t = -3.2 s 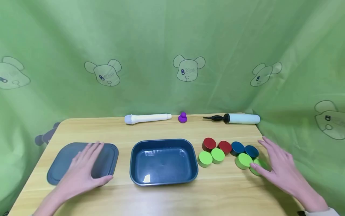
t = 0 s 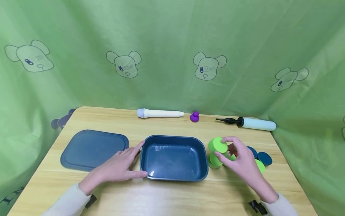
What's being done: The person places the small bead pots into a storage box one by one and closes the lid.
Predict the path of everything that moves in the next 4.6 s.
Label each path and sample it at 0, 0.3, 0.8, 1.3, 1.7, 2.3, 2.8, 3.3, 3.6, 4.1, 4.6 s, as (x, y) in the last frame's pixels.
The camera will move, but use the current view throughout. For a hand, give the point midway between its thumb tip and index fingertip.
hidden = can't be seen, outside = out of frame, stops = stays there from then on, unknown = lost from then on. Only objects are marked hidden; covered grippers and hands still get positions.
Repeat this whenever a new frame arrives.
green bead pot: (218, 146) (206, 145) (184, 145) (165, 147) (160, 150) (155, 149) stops
right hand: (226, 147) (214, 146) (192, 147) (174, 147) (169, 150) (167, 150) (185, 146) (201, 144) (217, 145) (241, 146) (259, 151)

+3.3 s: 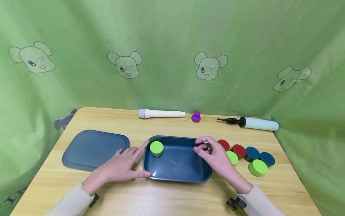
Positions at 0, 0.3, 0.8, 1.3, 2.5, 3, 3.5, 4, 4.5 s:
green bead pot: (258, 168) (258, 168) (258, 168) (258, 168) (258, 167) (258, 167) (259, 167) (260, 165) (252, 159)
right hand: (203, 145) (218, 145) (243, 146) (262, 151) (266, 163) (265, 162) (267, 164) (268, 162) (259, 157)

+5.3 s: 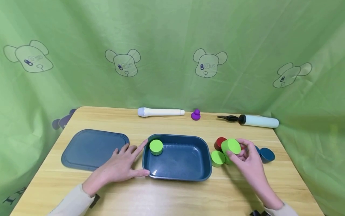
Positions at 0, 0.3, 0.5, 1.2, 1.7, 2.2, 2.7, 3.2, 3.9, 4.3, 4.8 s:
green bead pot: (231, 148) (222, 146) (216, 144) (194, 144) (183, 146) (176, 149) (174, 149) stops
right hand: (239, 145) (230, 143) (224, 142) (202, 143) (191, 144) (184, 147) (182, 147) (183, 146) (188, 143) (195, 141) (207, 141)

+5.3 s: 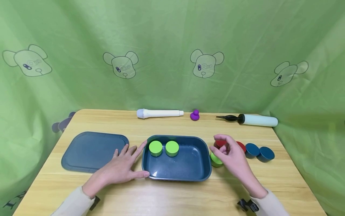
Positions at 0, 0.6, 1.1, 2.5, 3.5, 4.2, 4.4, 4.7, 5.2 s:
green bead pot: (230, 156) (230, 156) (231, 157) (230, 162) (229, 156) (209, 150) (205, 149) (200, 148) (193, 147)
right hand: (220, 142) (232, 147) (235, 152) (237, 160) (235, 152) (216, 147) (212, 147) (206, 146) (200, 145)

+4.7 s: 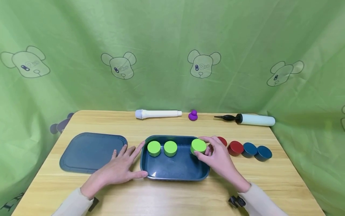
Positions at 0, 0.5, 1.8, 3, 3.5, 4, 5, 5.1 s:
green bead pot: (198, 147) (191, 146) (185, 148) stops
green bead pot: (214, 158) (214, 158) (214, 158) (214, 158) (214, 158) (215, 159) (210, 148) (206, 148)
right hand: (204, 145) (198, 144) (193, 147) (216, 144) (221, 150) (221, 156) (217, 146) (214, 146)

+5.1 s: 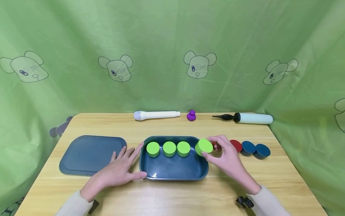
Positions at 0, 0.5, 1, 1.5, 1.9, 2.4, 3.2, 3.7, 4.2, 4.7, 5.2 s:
green bead pot: (204, 148) (196, 154) (195, 156) (193, 152) stops
right hand: (212, 146) (203, 152) (202, 154) (201, 148) (201, 149) (204, 147) (243, 144) (266, 146) (271, 148) (272, 148) (274, 148)

